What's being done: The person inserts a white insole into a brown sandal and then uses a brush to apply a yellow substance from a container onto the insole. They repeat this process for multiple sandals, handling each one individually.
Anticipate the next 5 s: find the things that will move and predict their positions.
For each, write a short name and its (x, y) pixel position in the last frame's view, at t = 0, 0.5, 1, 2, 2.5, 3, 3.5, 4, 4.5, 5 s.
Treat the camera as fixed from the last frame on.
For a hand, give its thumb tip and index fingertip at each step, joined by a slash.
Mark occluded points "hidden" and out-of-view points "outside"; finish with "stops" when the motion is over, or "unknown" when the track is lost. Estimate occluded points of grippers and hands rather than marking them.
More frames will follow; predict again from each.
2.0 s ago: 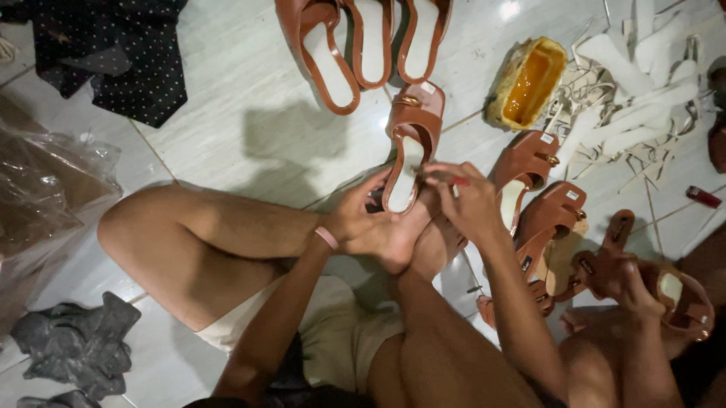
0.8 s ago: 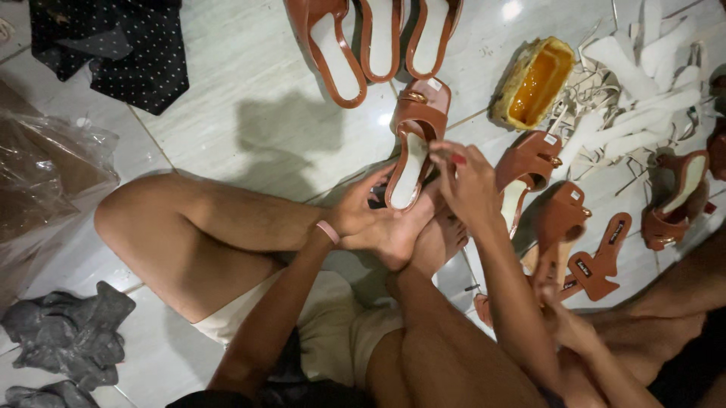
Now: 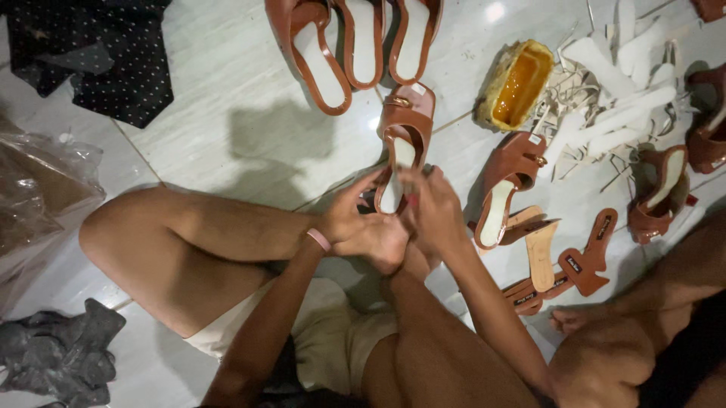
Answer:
glue brush with red-tipped handle: (410, 190) (410, 169) (548, 120) (666, 114) (419, 181) (446, 180) (422, 210) (425, 164) (431, 144) (404, 206)
right hand: (413, 193)/(403, 173) (413, 173)/(403, 154) (534, 117)/(533, 116) (668, 99)/(676, 93) (414, 185)/(411, 173) (436, 185)/(435, 175) (416, 213)/(405, 208) (413, 176)/(413, 166) (423, 153)/(423, 143) (412, 207)/(402, 190)

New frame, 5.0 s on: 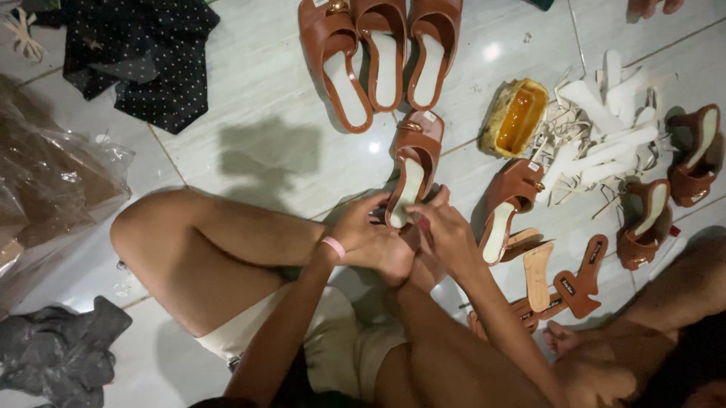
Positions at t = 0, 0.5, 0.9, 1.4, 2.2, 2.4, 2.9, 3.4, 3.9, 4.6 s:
brown sandal with white insole: (414, 168) (413, 167) (413, 168) (414, 166) (411, 170) (415, 170) (454, 206) (481, 212) stops
brown sandal with white insole: (432, 48) (432, 48) (432, 48) (432, 48) (432, 48) (432, 48) (432, 48) (432, 48) (437, 44) (403, 154)
glue brush with red-tipped handle: (415, 221) (419, 205) (434, 209) (418, 205) (417, 222) (486, 223) (564, 282) (560, 272) (550, 111) (612, 159)
left hand: (395, 232)/(395, 196) (394, 233)/(394, 195) (393, 232)/(392, 196) (390, 229)/(394, 197) (395, 233)/(396, 192) (404, 235)/(405, 193) (445, 276)/(440, 232) (465, 277)/(462, 235) (438, 106)/(408, 54) (404, 208)/(379, 181)
right hand: (421, 222)/(414, 206) (426, 215)/(415, 192) (426, 215)/(426, 208) (410, 214)/(409, 204) (426, 229)/(415, 207) (473, 226)/(472, 215) (564, 286)/(566, 276) (560, 274)/(561, 263) (542, 104)/(550, 100) (611, 146)/(607, 148)

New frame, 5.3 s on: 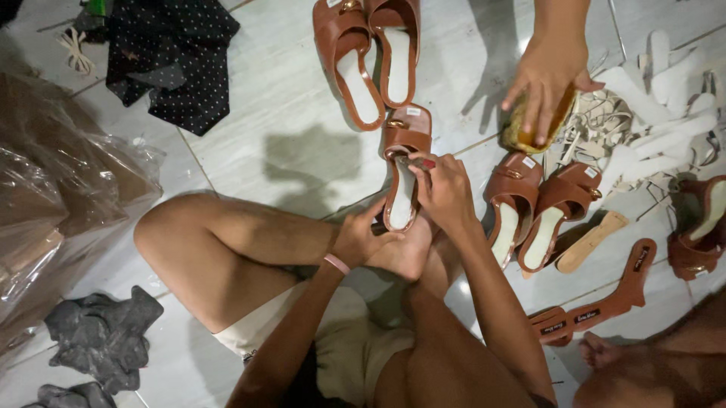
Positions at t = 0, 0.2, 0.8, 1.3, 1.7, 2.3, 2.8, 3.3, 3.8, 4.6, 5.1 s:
glue brush with red-tipped handle: (415, 162) (406, 162) (424, 174) (424, 203) (411, 165) (434, 202) (424, 233) (417, 179) (420, 206) (412, 223) (420, 209)
right hand: (413, 169)/(411, 157) (410, 172)/(405, 157) (427, 179)/(417, 165) (427, 210)/(416, 194) (416, 173)/(408, 158) (430, 205)/(418, 194) (429, 237)/(417, 222) (422, 188)/(411, 171) (415, 213)/(414, 205) (424, 228)/(410, 214) (416, 217)/(414, 208)

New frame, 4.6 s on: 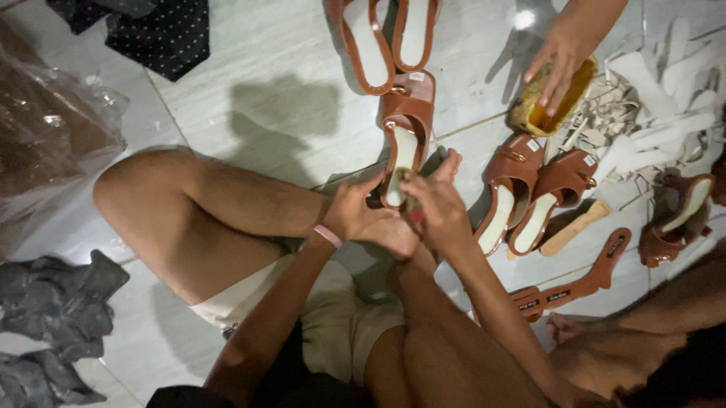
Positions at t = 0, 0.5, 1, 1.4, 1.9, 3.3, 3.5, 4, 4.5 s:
brown sandal with white insole: (405, 138) (405, 138) (403, 138) (405, 138) (404, 138) (401, 140) (400, 142) (428, 156) (474, 156)
glue brush with red-tipped handle: (410, 198) (420, 184) (414, 144) (416, 216) (429, 206) (450, 161) (479, 182) (522, 265) (564, 252)
left hand: (396, 216)/(390, 168) (397, 214)/(390, 166) (399, 215)/(389, 166) (395, 214)/(389, 165) (394, 215)/(389, 170) (397, 215)/(392, 173) (398, 214)/(389, 165) (406, 226)/(403, 179) (473, 221)/(473, 177)
right hand: (421, 204)/(409, 189) (415, 192)/(414, 183) (417, 148)/(409, 131) (420, 224)/(407, 209) (420, 205)/(414, 191) (443, 162)/(443, 152) (463, 183)/(466, 171) (525, 274)/(531, 263) (556, 255)/(594, 232)

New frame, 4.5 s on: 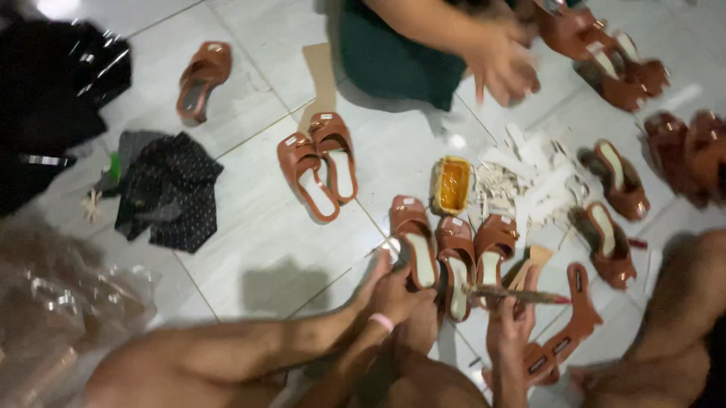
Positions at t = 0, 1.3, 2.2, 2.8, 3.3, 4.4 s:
brown sandal with white insole: (335, 156) (357, 211) (353, 215) (352, 217) (344, 216) (339, 218)
glue brush with red-tipped handle: (516, 295) (469, 181) (517, 173) (587, 179) (364, 242) (374, 246)
left hand: (435, 292)/(422, 259) (364, 272)/(342, 252) (358, 283)/(336, 248) (352, 288)/(335, 251) (356, 285)/(334, 248) (358, 285)/(337, 249)
right hand: (507, 298)/(531, 272) (467, 178)/(474, 178) (508, 174)/(508, 168) (584, 178)/(581, 170) (365, 247)/(357, 239) (374, 248)/(365, 234)

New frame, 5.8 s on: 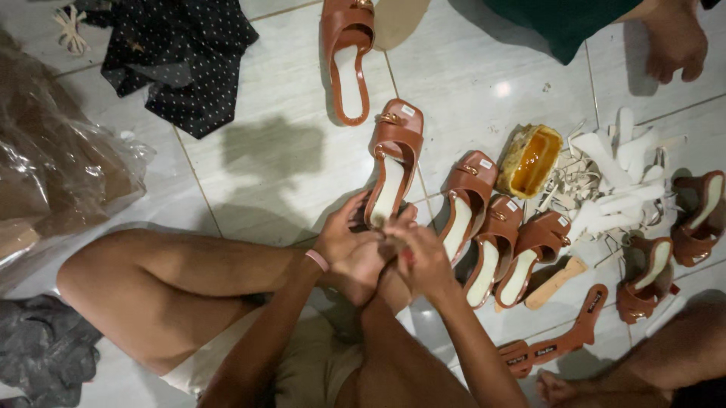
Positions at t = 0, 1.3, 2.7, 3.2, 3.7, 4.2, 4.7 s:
glue brush with red-tipped handle: (397, 245) (395, 241) (408, 178) (591, 179) (565, 168) (683, 222) (405, 161)
right hand: (400, 245)/(387, 225) (394, 240)/(385, 226) (403, 188)/(404, 180) (583, 173)/(588, 164) (563, 159)/(569, 164) (683, 210)/(685, 201) (407, 168)/(406, 155)

